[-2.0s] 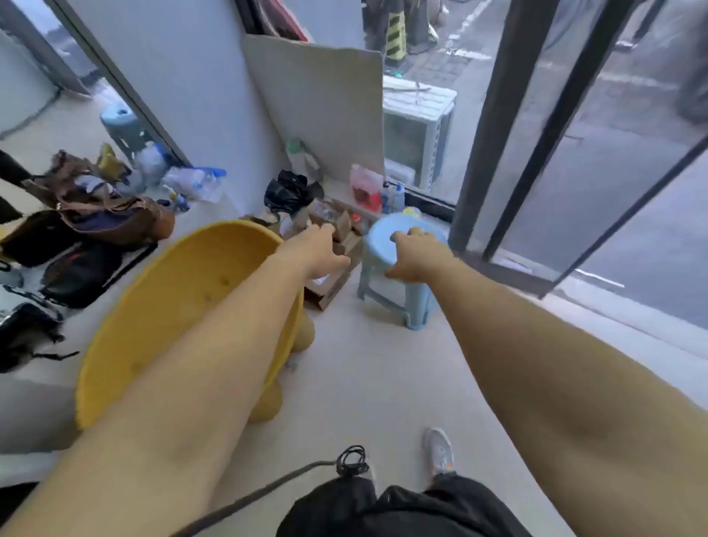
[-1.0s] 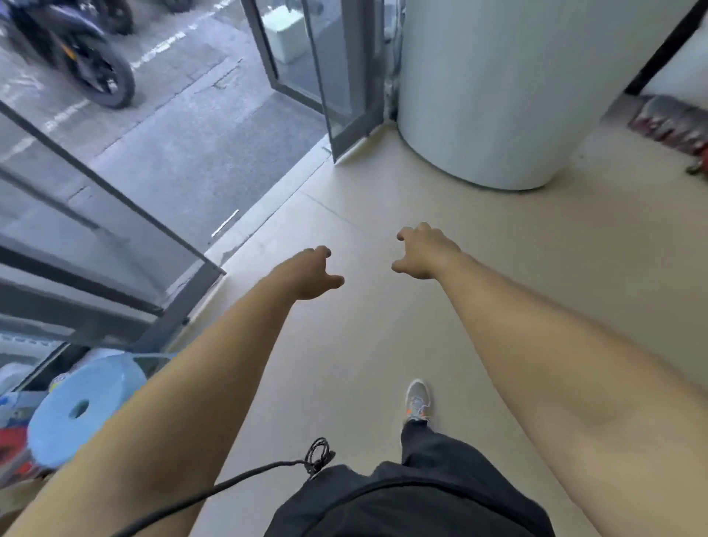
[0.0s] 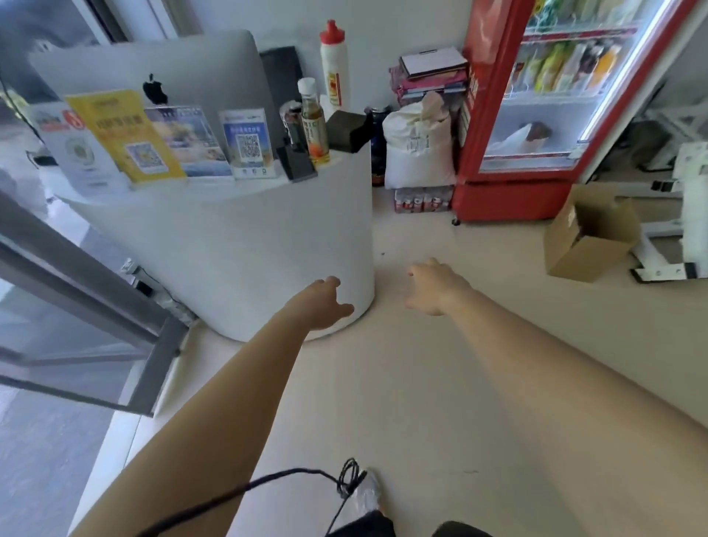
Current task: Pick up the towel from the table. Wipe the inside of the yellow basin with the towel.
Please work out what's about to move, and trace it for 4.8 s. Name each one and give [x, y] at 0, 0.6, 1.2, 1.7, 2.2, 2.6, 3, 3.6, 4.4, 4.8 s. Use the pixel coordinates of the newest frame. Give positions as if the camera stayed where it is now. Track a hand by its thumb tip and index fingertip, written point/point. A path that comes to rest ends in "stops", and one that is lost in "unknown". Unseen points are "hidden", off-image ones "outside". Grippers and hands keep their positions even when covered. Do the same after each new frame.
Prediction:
dark gray and green towel: [347, 130] [347, 130] [347, 125] [365, 133] [395, 153] [411, 230] [489, 388] outside hidden hidden
left hand: [351, 305]/[335, 279] [390, 140]/[366, 107] [371, 125]/[361, 114] [382, 106]/[367, 107] [381, 140]/[380, 145] [411, 215]/[411, 223] [534, 379]/[520, 394] outside unknown
right hand: [406, 300]/[412, 274] [397, 139]/[405, 125] [365, 95]/[367, 119] [362, 98]/[360, 114] [394, 126]/[394, 131] [417, 191]/[407, 216] [495, 362]/[469, 378] outside unknown

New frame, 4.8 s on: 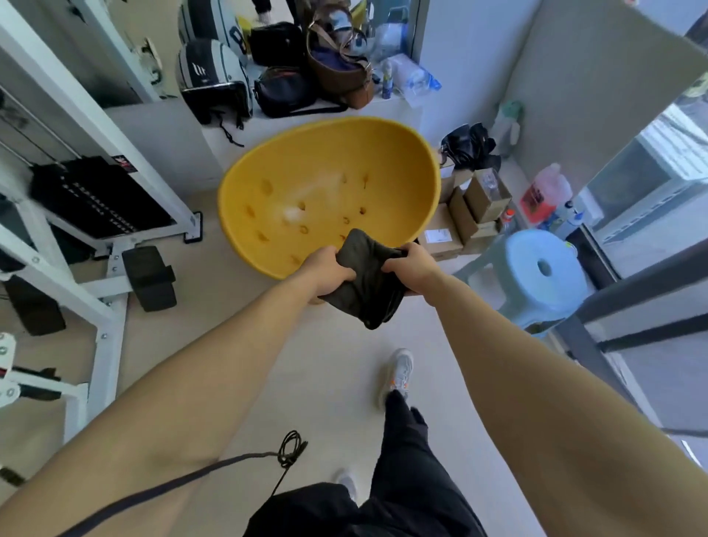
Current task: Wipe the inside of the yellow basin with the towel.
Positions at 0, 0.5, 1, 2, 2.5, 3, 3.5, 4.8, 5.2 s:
dark gray and green towel: [366, 279] [373, 187] [373, 184] [376, 215] [374, 233] [376, 236] [398, 171] [386, 168] [379, 213]
left hand: [355, 272]/[347, 264] [365, 183]/[357, 185] [367, 178]/[362, 180] [345, 205]/[331, 194] [341, 205]/[330, 195] [338, 209]/[330, 196] [381, 196]/[374, 187] [372, 209]/[364, 204] [356, 210]/[352, 206]
right hand: [384, 266]/[391, 254] [383, 176]/[391, 173] [373, 173]/[372, 184] [386, 220]/[372, 218] [388, 238]/[370, 235] [392, 242]/[376, 235] [402, 177]/[404, 176] [391, 176]/[386, 169] [389, 206]/[384, 209]

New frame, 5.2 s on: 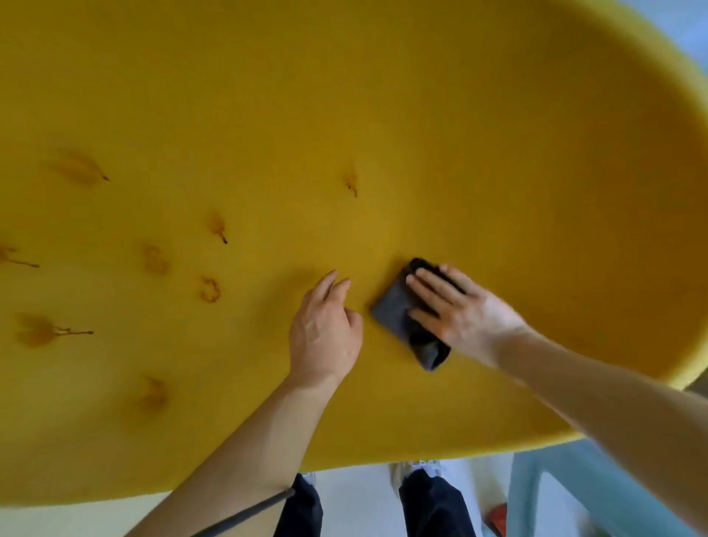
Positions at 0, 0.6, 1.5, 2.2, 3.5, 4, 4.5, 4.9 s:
dark gray and green towel: [412, 312] [348, 282] [329, 401] [340, 407] outside [345, 258] [437, 109] [427, 199]
left hand: [346, 305]/[344, 277] [302, 267]/[299, 236] [292, 398]/[295, 387] [323, 389]/[309, 375] [248, 75]/[267, 73] [304, 189]/[308, 187] [357, 141]/[360, 143] [376, 193]/[376, 193]
right hand: [445, 315]/[429, 300] [369, 318]/[344, 279] [364, 395]/[342, 390] [372, 422]/[342, 390] [363, 39]/outside [352, 295]/[343, 254] [483, 118]/[480, 89] [461, 173]/[454, 157]

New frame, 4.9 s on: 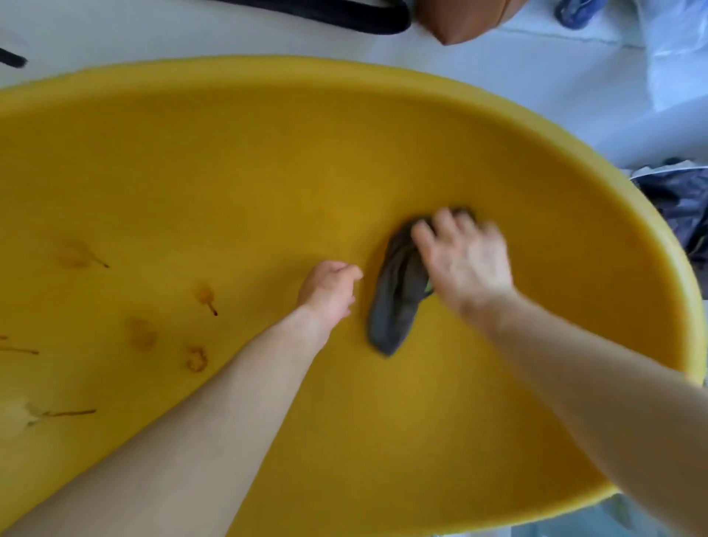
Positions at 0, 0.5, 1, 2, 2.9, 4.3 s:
dark gray and green towel: [407, 275] [377, 338] [227, 227] [193, 410] outside [21, 399]
left hand: [359, 268]/[358, 269] [373, 297]/[377, 287] [193, 233]/[173, 215] [210, 415]/[214, 406] outside [49, 386]/[49, 371]
right hand: [438, 251]/[430, 237] [392, 380]/[405, 349] [262, 258]/[250, 223] [291, 414]/[297, 367] [236, 466]/[253, 404] [238, 440]/[256, 384]

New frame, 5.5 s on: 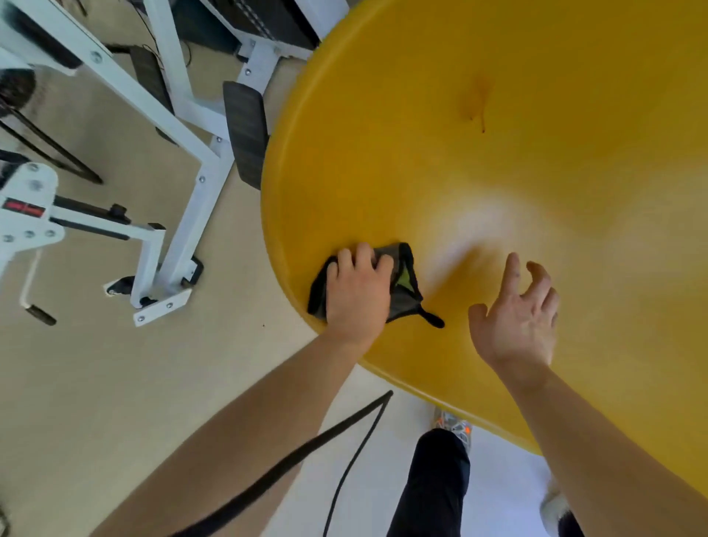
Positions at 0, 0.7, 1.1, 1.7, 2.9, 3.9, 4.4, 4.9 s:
dark gray and green towel: [371, 285] [417, 142] [480, 264] [524, 212] [553, 206] [475, 66] outside [573, 143]
left hand: [376, 281]/[377, 271] [406, 137]/[412, 124] [494, 255]/[492, 255] [530, 204]/[531, 200] [422, 55]/outside [421, 81]/outside [412, 47]/outside [416, 77]/outside
right hand: [486, 311]/[516, 261] [511, 280]/[544, 236] [585, 295]/[593, 283] [577, 243]/[584, 232] [560, 220]/[556, 182] [472, 74]/[456, 55] outside [573, 154]/[555, 130]

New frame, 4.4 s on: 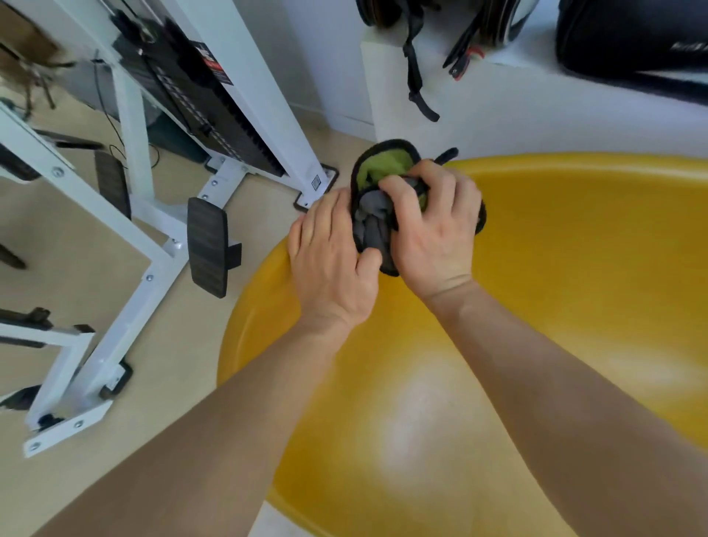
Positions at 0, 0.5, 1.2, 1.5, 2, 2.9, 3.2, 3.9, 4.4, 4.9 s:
dark gray and green towel: [396, 202] [501, 306] [572, 349] [617, 277] [441, 494] [248, 533] [189, 437] [249, 394] [327, 492] [224, 338]
left hand: [370, 246]/[345, 191] [373, 256]/[345, 185] [483, 341]/[476, 279] [524, 342]/[519, 307] [449, 410]/[451, 391] [219, 465]/[222, 448] [104, 380]/[122, 368] [244, 413]/[231, 383] [319, 521]/[315, 511] [218, 335]/[217, 321]
right hand: [412, 187]/[401, 172] [502, 314]/[485, 294] [575, 345]/[565, 333] [641, 300]/[652, 272] [452, 516]/[457, 479] [277, 529]/[276, 504] [253, 457]/[261, 429] [248, 440]/[272, 411] [338, 534]/[356, 489] [230, 380]/[261, 348]

